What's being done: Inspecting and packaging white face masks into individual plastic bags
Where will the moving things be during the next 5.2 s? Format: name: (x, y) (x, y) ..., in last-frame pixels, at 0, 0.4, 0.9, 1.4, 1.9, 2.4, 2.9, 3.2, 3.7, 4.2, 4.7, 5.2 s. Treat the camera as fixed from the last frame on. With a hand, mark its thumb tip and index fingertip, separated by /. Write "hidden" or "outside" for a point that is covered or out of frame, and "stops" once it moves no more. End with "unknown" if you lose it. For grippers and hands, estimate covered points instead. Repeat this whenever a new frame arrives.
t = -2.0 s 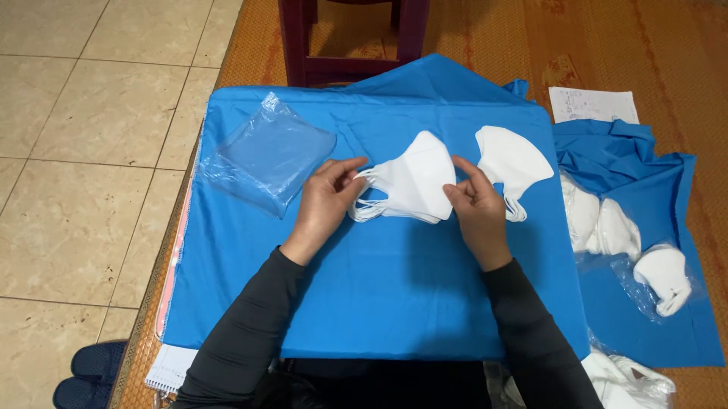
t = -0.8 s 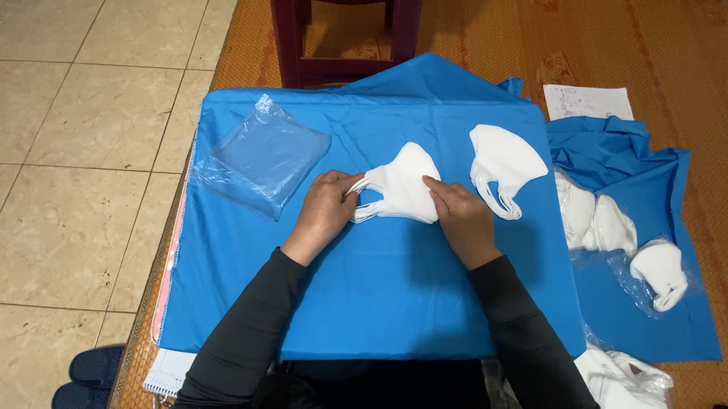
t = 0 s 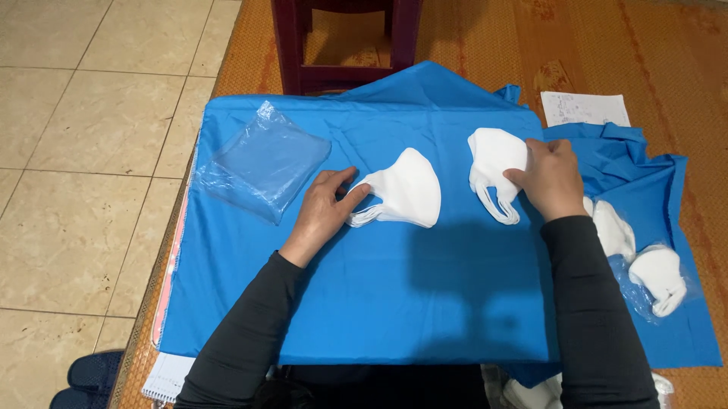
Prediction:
white face mask: (503, 160) (502, 161) (418, 174) (409, 186) (407, 186) (409, 187) (409, 187) (409, 187) (409, 187) hidden hidden hidden
white face mask: hidden hidden (506, 164) (506, 164) (506, 164) (506, 164) (502, 162) (501, 160) (511, 142) (427, 165) (414, 178) (410, 184)
left hand: (371, 187)/(354, 172) (366, 187)/(358, 161) (370, 194)/(365, 157) (362, 193)/(360, 173) (371, 204)/(362, 176) (361, 200)/(358, 176) (370, 193)/(354, 171) (368, 192)/(354, 171) (367, 190)/(358, 162) (377, 201)/(370, 158) (360, 182)/(361, 162) (357, 194)/(361, 175)
right hand: (508, 171)/(532, 143) (531, 155)/(535, 149) (452, 183)/(456, 155) (438, 194)/(439, 172) (432, 194)/(428, 176) (450, 185)/(454, 166) (511, 167)/(529, 147) (512, 169)/(532, 146) (549, 139)/(547, 131) (465, 181)/(469, 151) (448, 192)/(453, 165) (442, 195)/(439, 176)

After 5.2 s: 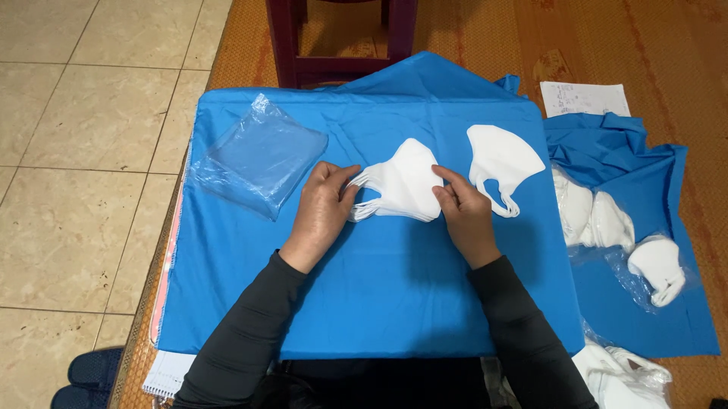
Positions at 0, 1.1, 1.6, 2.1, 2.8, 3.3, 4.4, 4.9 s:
white face mask: (504, 158) (504, 158) (501, 154) (500, 153) (425, 168) (408, 175) stops
left hand: (353, 189)/(357, 169) (364, 189)/(353, 165) (367, 186)/(354, 164) (366, 187)/(352, 163) (384, 211)/(374, 147) (359, 187)/(361, 165) (366, 189)/(354, 165) (366, 179)/(348, 161)
right hand: (439, 188)/(436, 170) (507, 162)/(519, 134) (515, 165)/(532, 138) (521, 158)/(531, 141) (470, 169)/(467, 157) (443, 184)/(441, 163) (480, 168)/(482, 150) (506, 166)/(526, 132)

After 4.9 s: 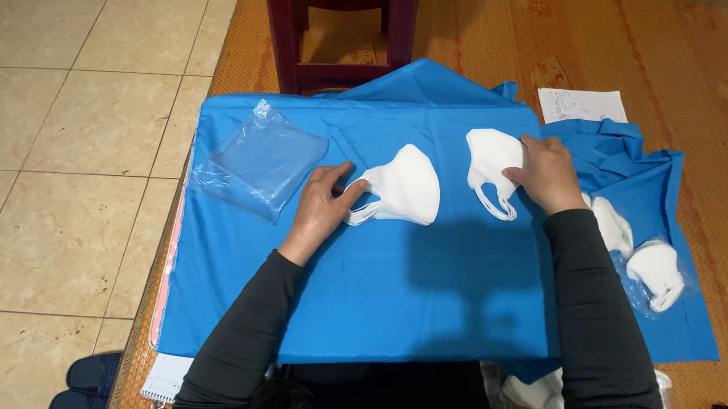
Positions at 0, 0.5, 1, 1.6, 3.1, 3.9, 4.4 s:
white face mask: (498, 158) (499, 157) (497, 147) (411, 180) stops
left hand: (367, 183)/(349, 166) (366, 184)/(350, 165) (376, 194)/(371, 154) (358, 186)/(360, 161) (369, 187)/(354, 166) (369, 187)/(352, 167) (368, 189)/(357, 163)
right hand: (505, 171)/(525, 137) (513, 167)/(527, 141) (528, 148)/(535, 141) (443, 189)/(447, 163) (488, 171)/(496, 144) (509, 167)/(520, 136) (526, 149)/(529, 144)

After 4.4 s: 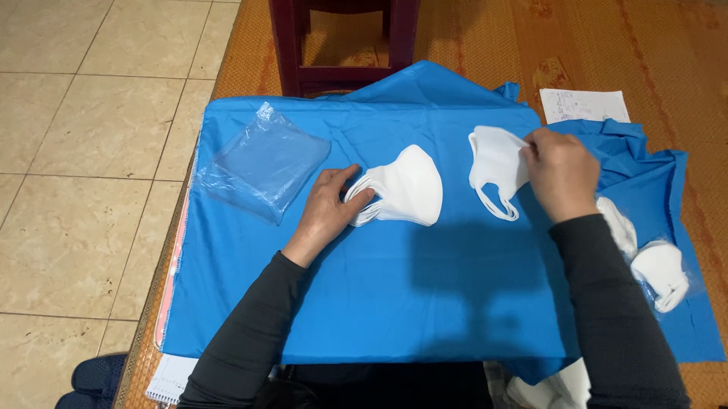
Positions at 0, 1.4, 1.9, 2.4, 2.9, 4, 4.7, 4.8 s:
white face mask: (500, 158) (409, 182) (407, 184) (407, 185) (410, 185) (410, 185) hidden hidden
white face mask: hidden (502, 162) (502, 162) (502, 162) (502, 162) (499, 161) (417, 161) (417, 163)
left hand: (369, 191)/(359, 165) (360, 193)/(363, 175) (357, 194)/(361, 175) (357, 199)/(365, 178) (366, 195)/(357, 172) (369, 196)/(362, 175) (375, 197)/(367, 162) (368, 187)/(363, 150)
right hand: (527, 151)/(530, 145) (438, 188)/(436, 168) (433, 189)/(430, 171) (432, 190)/(426, 176) (494, 170)/(500, 148) (522, 163)/(528, 148) (450, 179)/(452, 148) (450, 178)/(453, 149)

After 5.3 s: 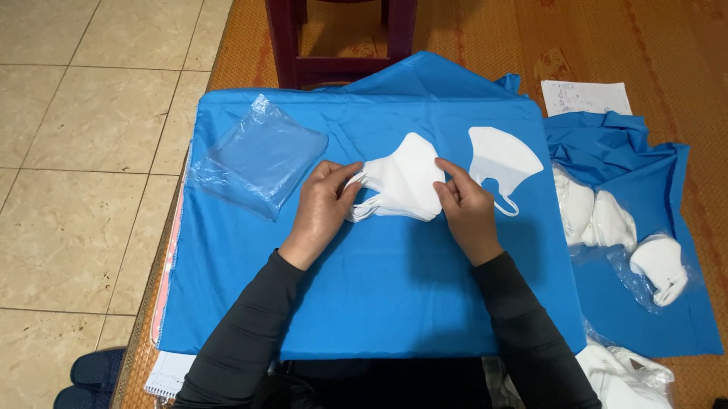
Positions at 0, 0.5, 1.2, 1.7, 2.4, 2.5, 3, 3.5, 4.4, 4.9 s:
white face mask: (504, 158) (504, 158) (504, 158) (498, 153) (458, 157) (421, 168) (408, 173) (407, 178) hidden hidden
stack of white face masks: (406, 190) (406, 190) (406, 190) (406, 190) (406, 190) (406, 190) (406, 190) (406, 190) (421, 189) (422, 184)
left hand: (356, 185)/(360, 165) (357, 194)/(356, 170) (366, 186)/(354, 162) (365, 184)/(353, 160) (376, 205)/(367, 141) (386, 214)/(370, 150) (356, 178)/(357, 155) (358, 187)/(359, 163) (418, 181)/(385, 167) (420, 177)/(397, 162)
right hand: (440, 185)/(439, 163) (433, 188)/(426, 170) (503, 160)/(509, 132) (511, 157)/(524, 128) (487, 151)/(486, 136) (463, 166)/(457, 144) (443, 177)/(449, 150) (434, 183)/(434, 161) (434, 186)/(440, 158) (431, 190)/(460, 148)

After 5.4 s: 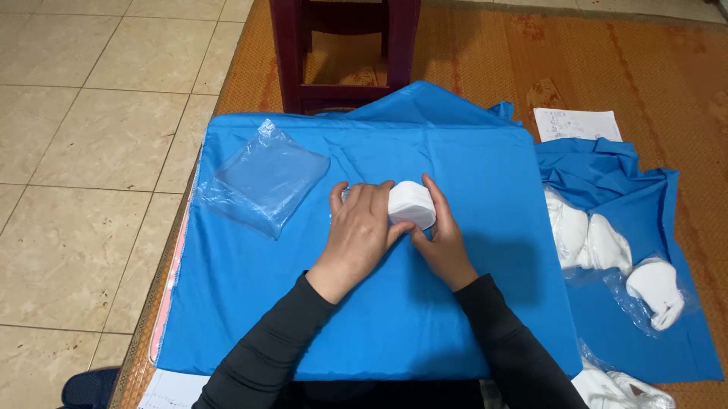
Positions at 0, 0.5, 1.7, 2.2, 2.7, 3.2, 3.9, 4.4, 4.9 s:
stack of white face masks: (407, 204) (405, 209) (406, 213) (408, 218) (399, 239) (394, 239) (389, 231) (389, 231) (395, 229)
clear plastic bag: (265, 178) (265, 178) (265, 178) (265, 178) (265, 178) (278, 176) (376, 159) (379, 162) (380, 165)
left hand: (413, 226)/(392, 186) (408, 223)/(388, 195) (412, 228)/(394, 201) (370, 252)/(369, 212) (352, 279)/(341, 247) (241, 185)/(254, 174) (360, 189)/(358, 182) (365, 192)/(371, 174) (372, 206)/(329, 180)
right hand: (413, 228)/(426, 175) (411, 232)/(419, 180) (410, 244)/(423, 185) (427, 225)/(443, 168) (414, 239)/(420, 192) (411, 239)/(414, 192) (411, 231)/(411, 187) (401, 227)/(400, 199) (412, 222)/(408, 206)

